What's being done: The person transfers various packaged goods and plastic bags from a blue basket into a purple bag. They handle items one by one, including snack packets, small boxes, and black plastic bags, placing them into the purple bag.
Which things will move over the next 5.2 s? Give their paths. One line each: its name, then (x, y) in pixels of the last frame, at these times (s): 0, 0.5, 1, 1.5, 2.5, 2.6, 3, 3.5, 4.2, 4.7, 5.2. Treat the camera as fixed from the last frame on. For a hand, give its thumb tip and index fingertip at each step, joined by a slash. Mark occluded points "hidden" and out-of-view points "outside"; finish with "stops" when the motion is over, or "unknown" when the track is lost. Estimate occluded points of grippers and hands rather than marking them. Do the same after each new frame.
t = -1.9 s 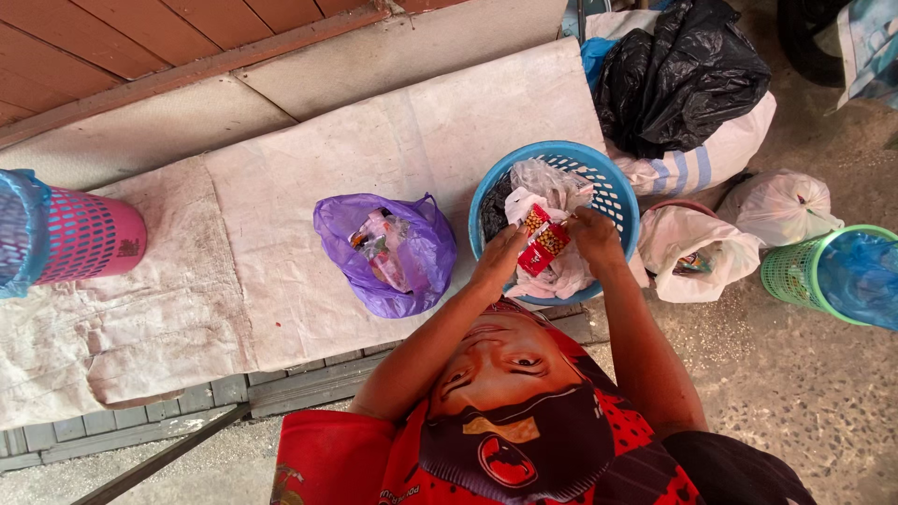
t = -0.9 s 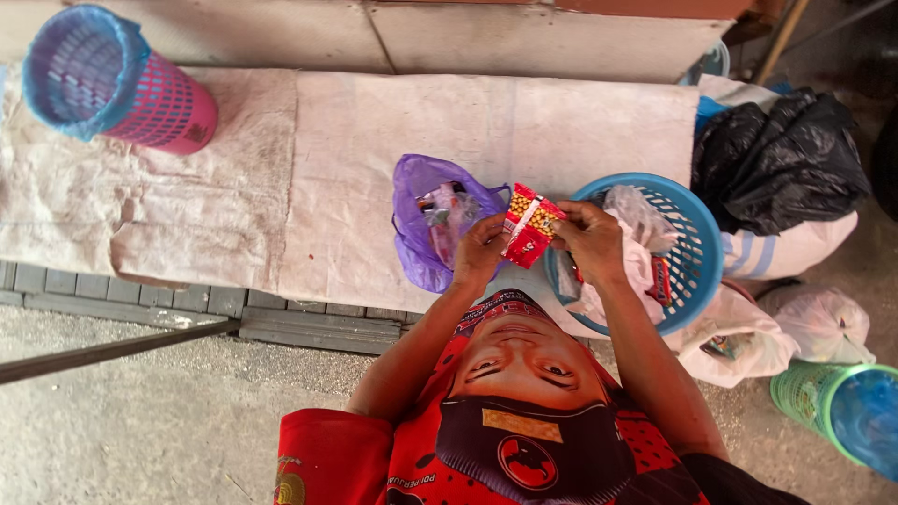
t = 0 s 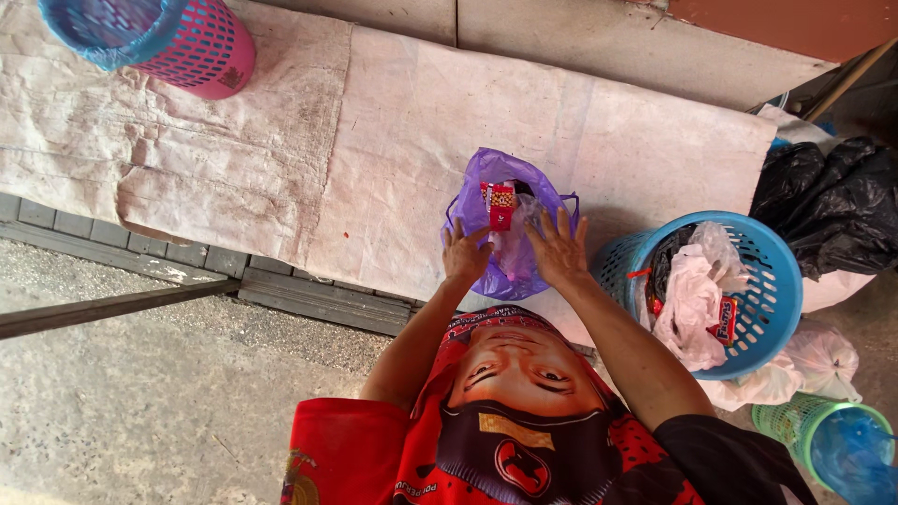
pale pink plastic bag: (690, 306) (690, 306) (690, 306) (675, 318) (747, 338) (755, 335) (731, 306) (531, 222) (506, 224) (502, 233) (491, 238)
purple plastic carrier bag: (505, 224) (521, 231) (495, 236) (495, 236) (495, 236) (495, 236) (495, 236) (495, 236) (516, 246) (523, 245) (486, 243)
left hand: (490, 249)/(487, 225) (481, 252)/(477, 236) (643, 291)/(641, 275) (690, 308)/(682, 308) (719, 326)/(719, 305) (720, 326)/(725, 307) (688, 302)/(694, 268) (496, 237)/(501, 218) (478, 223)/(464, 213) (474, 224)/(470, 215) (573, 230)/(566, 213)
right hand: (541, 243)/(527, 220) (575, 284)/(569, 268) (725, 306)/(720, 293) (677, 323)/(724, 296) (807, 345)/(817, 328) (820, 348)/(836, 332) (789, 297)/(794, 285) (546, 214)/(547, 208) (501, 280)/(508, 233) (507, 277)/(493, 257) (628, 277)/(627, 262)

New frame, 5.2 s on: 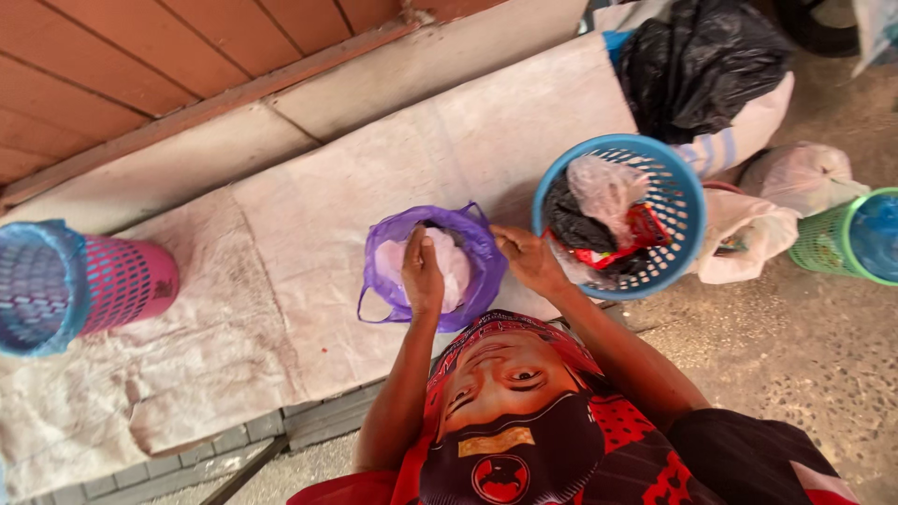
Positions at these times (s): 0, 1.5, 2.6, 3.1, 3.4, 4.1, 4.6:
red Fanta label: (645, 227) (643, 239) (429, 276) (395, 277) (414, 274) stops
translucent clear plastic bag: (606, 189) (606, 189) (606, 189) (606, 189) (606, 189) (579, 192) (582, 203)
left hand: (427, 241)/(420, 228) (569, 222)/(569, 222) (399, 297)/(394, 285) (399, 285)/(412, 290) (459, 258)/(472, 245) (565, 212)/(561, 206) (559, 211)/(558, 209)
right hand: (500, 242)/(494, 228) (670, 215)/(666, 206) (427, 278)/(423, 269) (443, 264)/(439, 255) (543, 223)/(539, 214) (590, 215)/(631, 175) (612, 204)/(612, 192)

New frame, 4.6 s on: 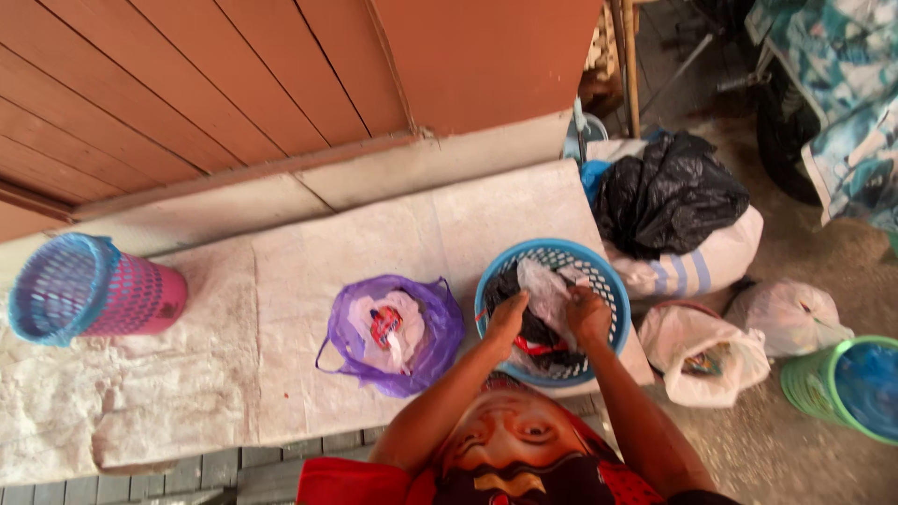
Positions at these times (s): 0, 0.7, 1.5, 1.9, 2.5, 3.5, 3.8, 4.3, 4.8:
translucent clear plastic bag: (547, 295) (500, 281) (390, 315) (410, 315) (425, 324) (409, 318) stops
crumpled black plastic bag: (511, 297) (511, 297) (511, 297) (511, 297) (511, 297) (536, 302) (559, 300) (545, 299) (529, 304)
purple plastic carrier bag: (396, 334) (396, 334) (415, 332) (427, 336) (428, 339) (400, 336) stops
left hand: (524, 294)/(527, 296) (426, 300)/(447, 293) (380, 333)/(366, 309) (421, 342)/(419, 306) (431, 363)/(440, 347) (486, 291)/(488, 284) (528, 288)/(522, 272) (510, 296)/(510, 278) (484, 307)/(484, 290)
right hand: (570, 297)/(571, 287) (506, 287)/(506, 271) (414, 307)/(420, 292) (441, 341)/(444, 315) (455, 337)/(450, 329) (570, 304)/(570, 297) (597, 298)/(596, 296) (563, 296)/(575, 297) (563, 303)/(567, 291)

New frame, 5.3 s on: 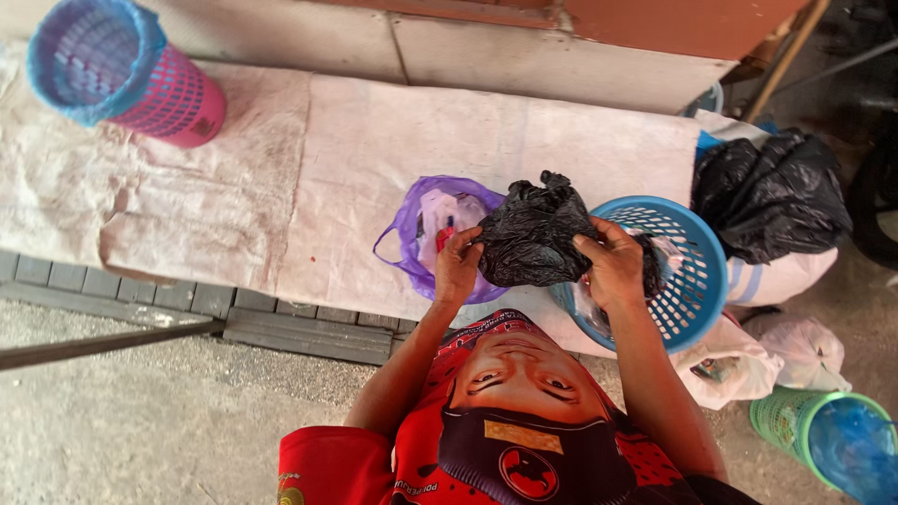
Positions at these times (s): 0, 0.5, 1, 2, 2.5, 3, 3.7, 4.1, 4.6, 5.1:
crumpled black plastic bag: (536, 233) (471, 225) (452, 237) (451, 248) (445, 241) (438, 255) stops
large red and yellow food packet: (625, 290) (625, 290) (625, 290) (625, 290) (625, 290) (625, 290) (625, 290) (653, 272) (669, 268) (691, 277)
purple plastic carrier bag: (449, 238) (476, 241) (489, 241) (485, 256) (476, 255) (439, 243) stops
left hand: (480, 246)/(480, 230) (422, 255)/(377, 242) (412, 265)/(382, 249) (444, 265)/(446, 251) (476, 270)/(480, 244) (563, 229)/(561, 216) (648, 258)/(639, 265) (664, 271)/(645, 282) (664, 257)/(647, 258) (630, 251)/(619, 226)
right hand: (576, 239)/(583, 217) (498, 223)/(502, 206) (474, 234)/(476, 221) (536, 260)/(533, 248) (529, 266)/(527, 256) (644, 261)/(637, 254) (672, 282)/(661, 280) (668, 284)/(663, 277) (663, 303)/(677, 277) (737, 297)/(732, 283)

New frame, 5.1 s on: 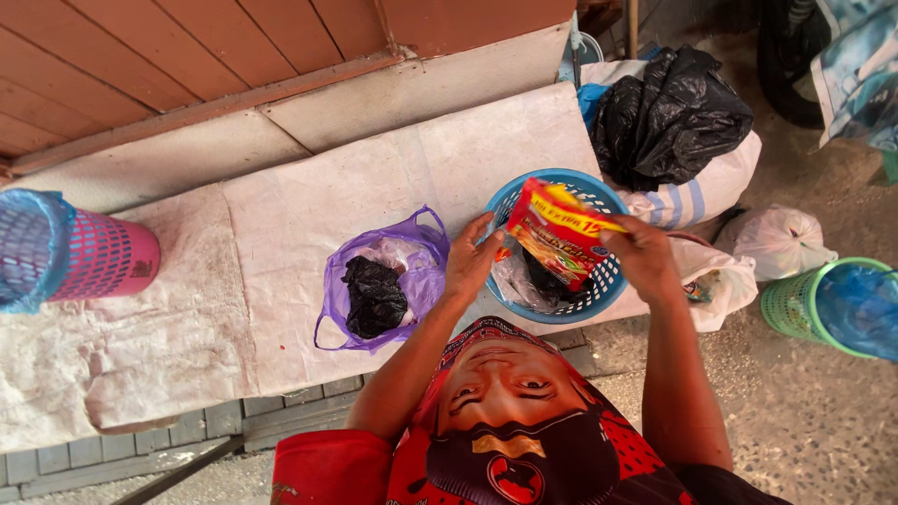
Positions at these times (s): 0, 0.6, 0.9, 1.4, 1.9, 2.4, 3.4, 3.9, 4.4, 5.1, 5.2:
large red and yellow food packet: (558, 233) (405, 234) (383, 231) (380, 252) (382, 256) (410, 259) (380, 268) (366, 290) stops
small black plastic bag: (567, 224) (567, 224) (567, 224) (567, 224) (567, 224) (567, 224) (567, 224) (567, 224) (548, 242) (552, 245) (543, 242)
purple plastic carrier bag: (386, 285) (386, 285) (413, 281) (426, 274) (418, 279) (414, 275) (385, 281) stops
left hand: (501, 233)/(490, 212) (350, 270)/(346, 258) (316, 301)/(294, 293) (327, 294)/(318, 285) (339, 275)/(325, 258) (392, 287)/(384, 259) (378, 253)/(370, 237) (478, 230)/(497, 232) (523, 215)/(523, 228) (520, 212)/(533, 223) (498, 209)/(521, 215)
right hand: (604, 232)/(598, 221) (434, 240)/(435, 223) (406, 245)/(409, 234) (389, 251)/(392, 243) (403, 255)/(400, 234) (430, 274)/(423, 268) (431, 253)/(428, 245) (578, 236)/(575, 233) (555, 238)/(550, 245) (550, 240)/(550, 231) (541, 236)/(540, 224)

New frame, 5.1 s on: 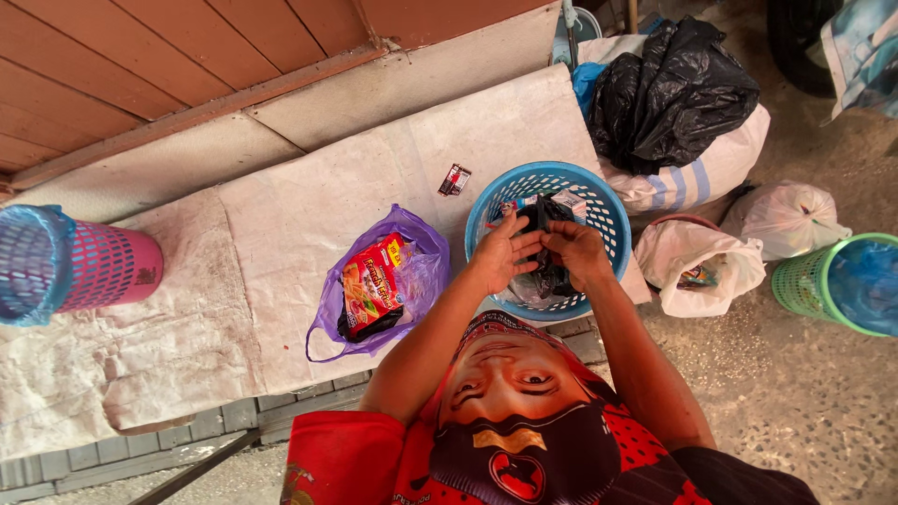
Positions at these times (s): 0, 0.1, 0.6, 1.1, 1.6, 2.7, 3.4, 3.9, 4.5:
small black plastic bag: (547, 238) (535, 238) (388, 234) (368, 269) (393, 261) (363, 269) (378, 277) stops
left hand: (510, 210)/(526, 219) (485, 210)/(511, 213) (301, 262)/(347, 245) (320, 290)/(331, 278) (384, 286)/(382, 262) (378, 250)/(383, 240) (514, 225)/(525, 231) (515, 216)/(516, 225) (511, 216)/(523, 226)
right hand: (543, 236)/(542, 227) (531, 234)/(531, 221) (367, 256)/(363, 243) (360, 279)/(360, 269) (427, 274)/(419, 253) (461, 247)/(456, 239) (578, 227)/(588, 217) (550, 234)/(552, 214) (547, 246)/(544, 238)

